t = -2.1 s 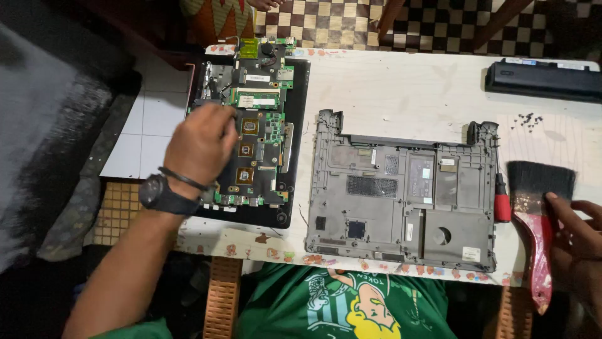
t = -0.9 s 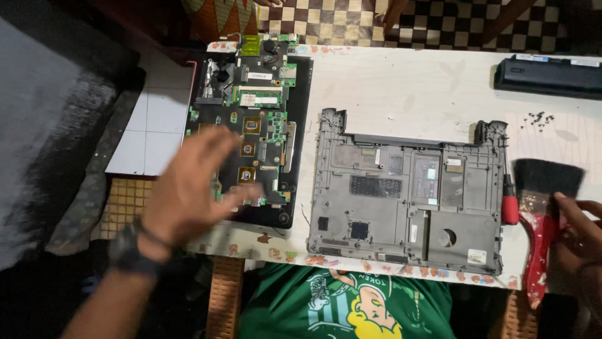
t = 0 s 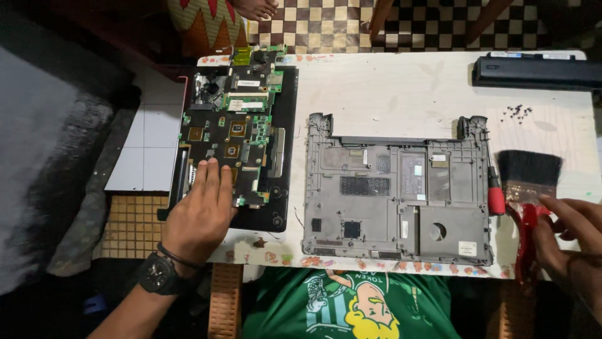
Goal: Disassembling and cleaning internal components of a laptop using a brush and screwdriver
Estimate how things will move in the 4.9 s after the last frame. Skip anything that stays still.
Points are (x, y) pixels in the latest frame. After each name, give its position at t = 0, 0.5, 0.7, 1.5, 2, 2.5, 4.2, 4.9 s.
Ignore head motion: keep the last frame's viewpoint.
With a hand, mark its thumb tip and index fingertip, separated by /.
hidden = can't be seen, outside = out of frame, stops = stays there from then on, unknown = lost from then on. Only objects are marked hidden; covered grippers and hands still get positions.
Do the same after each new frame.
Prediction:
green and black laptop motherboard: (235, 132) (233, 136) (234, 141) (299, 131) (333, 142) (393, 195) (394, 203) (194, 124)
left hand: (240, 201)/(228, 168) (216, 193)/(219, 175) (211, 200)/(213, 182) (198, 233)/(206, 214) (235, 174)/(252, 172) (268, 214)/(277, 197) (311, 239)/(322, 225) (167, 208)/(173, 176)
right hand: (537, 224)/(543, 197) (534, 214)/(536, 189) (536, 211)/(536, 187) (501, 180)/(513, 149) (484, 154)/(501, 110) (490, 191)/(496, 146) (490, 197)/(487, 158) (447, 214)/(469, 152)

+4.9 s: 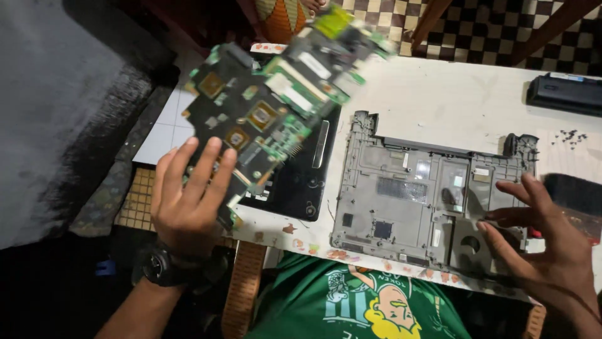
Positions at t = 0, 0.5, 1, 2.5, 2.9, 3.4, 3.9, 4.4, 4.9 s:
green and black laptop motherboard: (263, 108) (256, 135) (265, 140) (263, 132) stops
red-handled screwdriver: (534, 232) hidden hidden (553, 201) (546, 217) (565, 222) outside (560, 175) (561, 175)
left hand: (228, 183)/(235, 154) (250, 204)/(242, 170) (258, 207)/(258, 172) (270, 233)/(266, 178) (351, 268)/(355, 238) (375, 259)/(373, 242) (380, 262)/(372, 239) (378, 256)/(368, 237) (379, 254)/(369, 236)
right hand: (488, 232)/(524, 173) (497, 229)/(532, 182) (504, 226)/(530, 190) (542, 215)/(550, 212) (532, 220)/(550, 220) (556, 234)/(566, 233) (598, 211)/(601, 213) (537, 180)/(541, 180) (539, 178)/(541, 179)

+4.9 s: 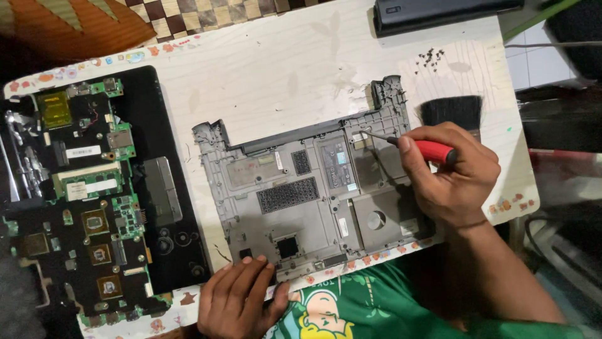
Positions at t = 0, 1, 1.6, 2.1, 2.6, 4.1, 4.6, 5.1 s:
red-handled screwdriver: (414, 146) (395, 239) (375, 273) (375, 271) stops
left hand: (288, 281)/(273, 266) (306, 291)/(271, 268) stops
right hand: (404, 137)/(407, 136) (363, 234)/(364, 235) (344, 274)/(342, 272) (345, 270)/(343, 272) (345, 269)/(344, 270) (341, 278)/(337, 273) stops

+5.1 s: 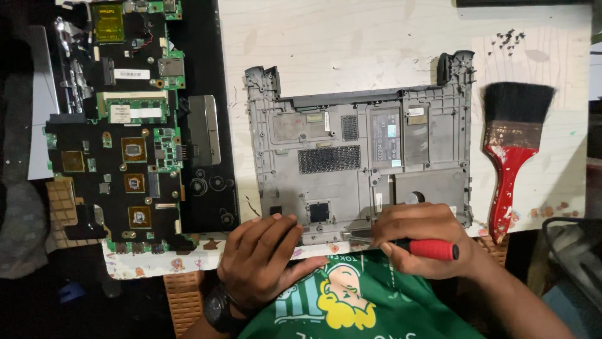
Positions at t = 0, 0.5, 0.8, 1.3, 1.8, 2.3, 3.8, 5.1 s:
red-handled screwdriver: (412, 245) (411, 242) (413, 243) (413, 244) (412, 243) (417, 250) (479, 184) (512, 182)
left hand: (330, 260)/(299, 230) (327, 262)/(299, 230) (323, 264)/(300, 231) (324, 263)/(300, 232) (324, 263)/(300, 233) (324, 265)/(302, 235) (365, 240)/(371, 196) (381, 253)/(380, 221)
right hand: (380, 246)/(374, 245) (381, 242)/(374, 243) (381, 243)/(379, 245) (381, 244)/(378, 246) (381, 242)/(378, 245) (386, 248)/(386, 251) (466, 169)/(468, 164) (497, 166)/(490, 155)

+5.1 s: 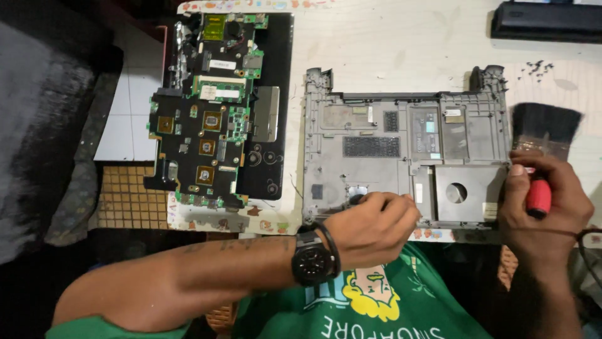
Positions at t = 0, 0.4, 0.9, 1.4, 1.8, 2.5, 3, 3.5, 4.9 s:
laptop bottom case: (404, 158) (409, 157) (438, 142) (416, 58) (342, 64) (383, 130) (397, 156) (405, 153) (413, 129)
red-handled screwdriver: (540, 184) (558, 186) outside (550, 193) (533, 184) (577, 124) (560, 113) (562, 117) (598, 104)
left hand: (408, 236)/(409, 207) (413, 210)/(412, 194) (429, 203)/(428, 178) (363, 147)/(339, 141) (291, 122)/(314, 96) (364, 228)/(346, 241) (375, 223)/(371, 251) (375, 208)/(360, 248) (453, 53)/(417, 61)
right hand: (526, 168)/(520, 158) (535, 169)/(533, 165) outside (531, 173)/(519, 159) (521, 163)/(512, 146) (558, 99)/(556, 101) (535, 93)/(535, 93) (545, 102)/(536, 101) (574, 68)/(559, 83)

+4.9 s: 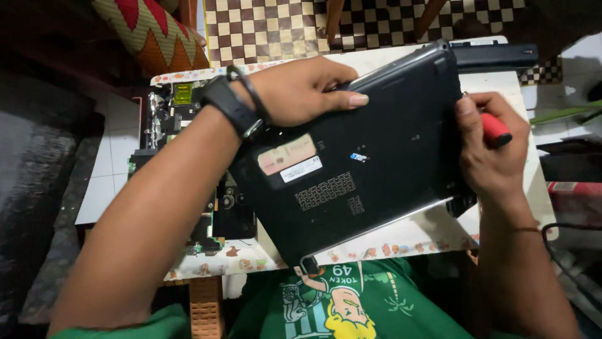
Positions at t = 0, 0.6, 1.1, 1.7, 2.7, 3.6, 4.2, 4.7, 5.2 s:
laptop bottom case: (357, 160) (371, 141) (363, 144) (346, 133) (312, 123) (303, 125) (301, 124) (310, 127) (316, 138)
red-handled screwdriver: (489, 124) (487, 132) (473, 135) (498, 141) (440, 183) (441, 178) (441, 178) (441, 178) hidden
red-handled paintbrush: (478, 164) (478, 164) (478, 164) (478, 164) (478, 164) (478, 164) (485, 169) (517, 144) hidden
left hand: (366, 101)/(343, 108) (317, 96)/(292, 60) (283, 115)/(263, 96) (245, 114)/(259, 102) (199, 126)/(209, 107) (197, 129)/(212, 110) (195, 130)/(210, 113) (203, 131)/(225, 121) (221, 140)/(239, 152)
right hand: (464, 99)/(460, 111) (465, 106)/(465, 136) (453, 110)/(453, 135) (485, 117)/(484, 106) (457, 200)/(430, 162) (432, 192)/(435, 170) (481, 200)/(496, 182) (479, 181)/(491, 154) (392, 162)/(388, 114)

